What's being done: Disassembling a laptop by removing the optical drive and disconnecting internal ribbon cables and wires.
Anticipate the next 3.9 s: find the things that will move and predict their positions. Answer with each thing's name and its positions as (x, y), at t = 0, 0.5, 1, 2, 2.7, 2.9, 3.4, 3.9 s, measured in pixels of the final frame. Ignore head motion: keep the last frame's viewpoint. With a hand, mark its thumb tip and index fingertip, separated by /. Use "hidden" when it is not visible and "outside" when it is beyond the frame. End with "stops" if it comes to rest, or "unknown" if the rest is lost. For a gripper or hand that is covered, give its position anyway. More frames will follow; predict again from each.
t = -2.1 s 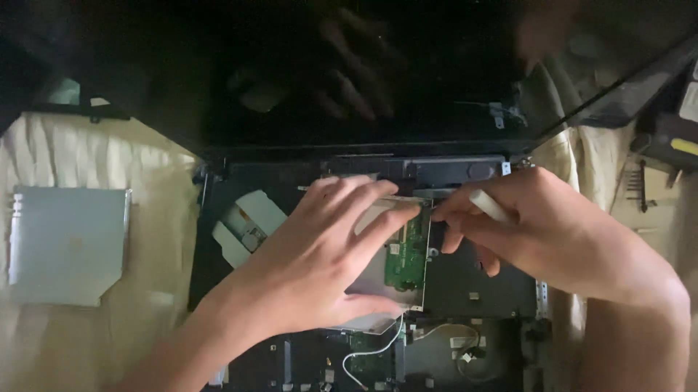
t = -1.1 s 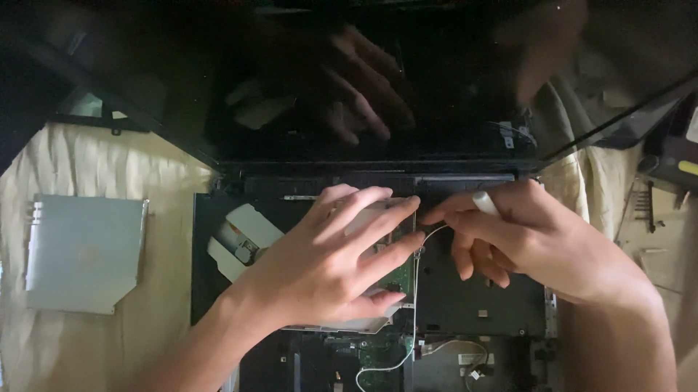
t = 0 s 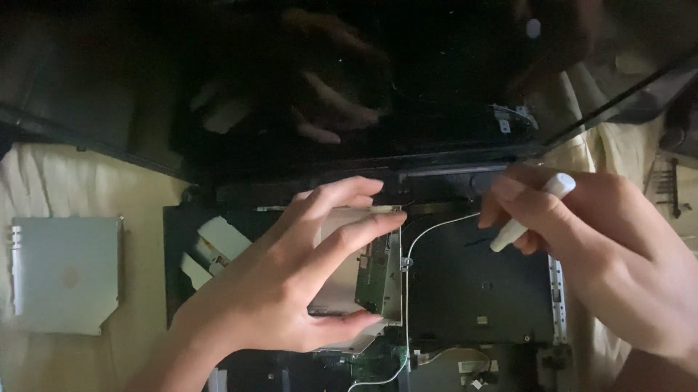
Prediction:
white precision screwdriver: (522, 220) (523, 225) (496, 227) (444, 246) outside outside (497, 365) (492, 282)
optical drive with metal casing and tray: (340, 281) (341, 279) (341, 280) (336, 290) (307, 381) outside (351, 322) (350, 284)
white antenna wire: (408, 270) (406, 270) (411, 273) (414, 305) (438, 264) stops
left hand: (375, 322)/(394, 225) (376, 314)/(397, 242) (375, 322)/(395, 241) (374, 338)/(397, 259) (259, 356)/(262, 345) outside/(264, 366) (359, 369)/(345, 323) (377, 335)/(348, 234)
right hand: (504, 179)/(487, 242) (496, 192)/(481, 245) (454, 230)/(443, 238) (394, 262)/(394, 253) outside/(376, 391) outside (454, 342)/(446, 350) (449, 301)/(447, 265)

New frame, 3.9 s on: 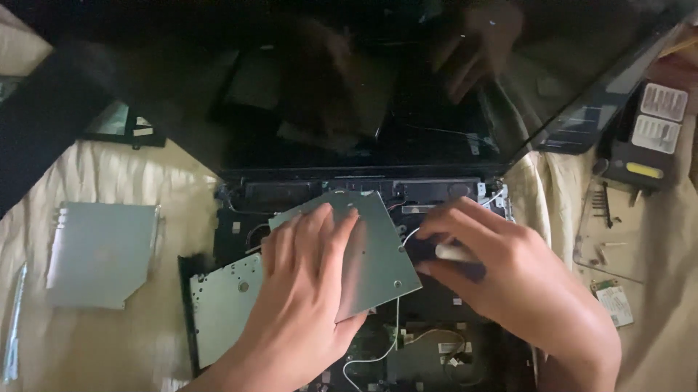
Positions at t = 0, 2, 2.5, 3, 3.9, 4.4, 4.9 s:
white precision screwdriver: (456, 253) hidden hidden hidden (436, 247) (416, 254) (415, 255)
optical drive with metal casing and tray: (347, 259) (340, 246) stops
left hand: (366, 314)/(349, 214) (615, 264)/(598, 278) (440, 229)/(434, 224) (382, 268)/(366, 267) (334, 258)/(340, 277) (334, 265)/(338, 276) (330, 277)/(334, 273)

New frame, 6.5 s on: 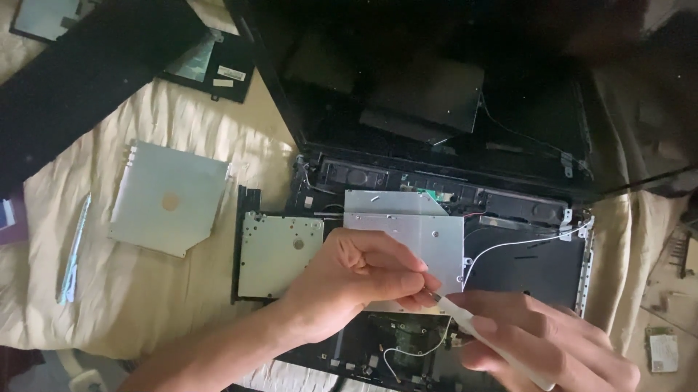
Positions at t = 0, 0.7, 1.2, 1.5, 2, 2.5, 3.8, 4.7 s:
white precision screwdriver: (493, 342) (496, 334) (503, 326) (499, 311) (516, 291) (532, 339) (488, 323) (481, 330)
left hand: (415, 285)/(425, 271) (415, 287)/(425, 274) (419, 306)/(426, 284) (422, 302)/(427, 279) (420, 297)/(427, 237) (440, 333)/(463, 281) (462, 326)/(470, 309) (461, 320)/(475, 318)
right hand: (459, 355)/(473, 313) (471, 355)/(474, 302) (493, 340)/(481, 307) (479, 322)/(482, 294) (510, 300)/(503, 268) (486, 324)/(511, 322) (450, 331)/(478, 314) (465, 346)/(479, 322)

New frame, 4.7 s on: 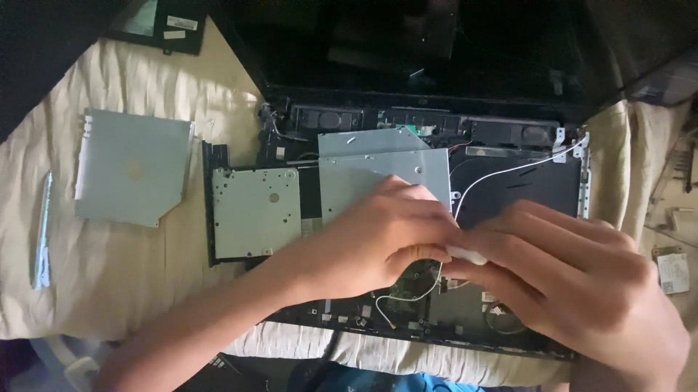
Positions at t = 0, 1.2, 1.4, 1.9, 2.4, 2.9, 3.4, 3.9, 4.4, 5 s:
white precision screwdriver: (465, 255) (464, 251) (464, 251) (473, 243) (482, 244) (488, 244) (468, 251) (472, 258) (471, 256) (478, 255)
left hand: (446, 252)/(462, 250) (439, 246)/(471, 249) (447, 252)/(480, 246) (444, 241)/(460, 246) (435, 241)/(469, 243) (409, 241)/(468, 239) (443, 247)/(465, 245) (444, 248)/(466, 254) (442, 252)/(464, 251) (450, 258)/(477, 242)
right hand: (450, 274)/(463, 246) (437, 266)/(457, 244) (454, 268)/(476, 248) (446, 262)/(482, 247) (476, 281)/(461, 239) (495, 271)/(487, 247) (486, 307)/(469, 236) (474, 287)/(471, 241) (460, 267)/(467, 224) (496, 290)/(467, 252)

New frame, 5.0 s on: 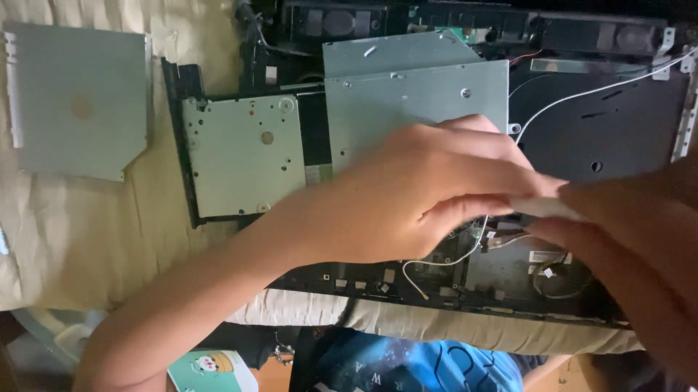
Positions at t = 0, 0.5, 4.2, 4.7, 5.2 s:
white precision screwdriver: (540, 207) (540, 204) (542, 180) (653, 93) outside
optical drive with metal casing and tray: (416, 118) (416, 116) (431, 110) (418, 129) (460, 111)
left hand: (511, 213)/(563, 190) (515, 212)/(555, 196) (461, 192)/(584, 155) (445, 222)/(484, 101) (453, 196)/(509, 98)
right hand: (565, 251)/(524, 204) (563, 253)/(544, 191) (551, 160)/(655, 237) unknown

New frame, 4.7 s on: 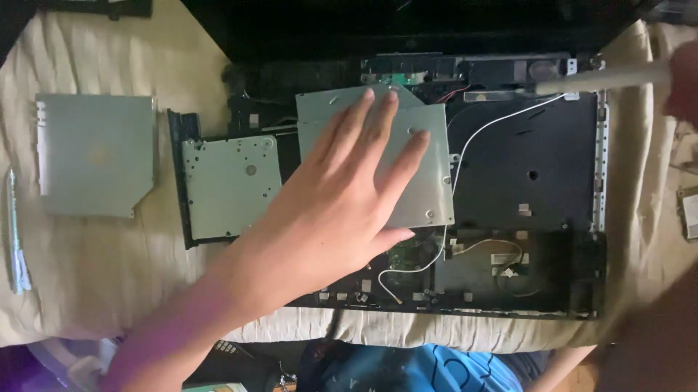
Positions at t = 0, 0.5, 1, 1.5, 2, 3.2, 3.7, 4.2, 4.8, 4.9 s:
white precision screwdriver: (560, 118) (635, 52) (627, 55) (614, 65) (510, 173) (437, 221) (427, 230) (429, 235) (515, 191) (535, 156)
optical drive with metal casing and tray: (373, 159) (379, 147) (375, 77) (378, 57) (388, 59) (383, 60) (385, 66) (382, 73) (388, 73) (382, 79)
left hand: (407, 236)/(420, 134) (382, 210)/(415, 135) (359, 106)/(383, 74) (351, 56)/(314, 87) (363, 70)/(383, 43) (367, 71)/(389, 38) (361, 75)/(392, 40) (347, 77)/(372, 49) (358, 98)/(402, 65) (360, 106)/(400, 72)

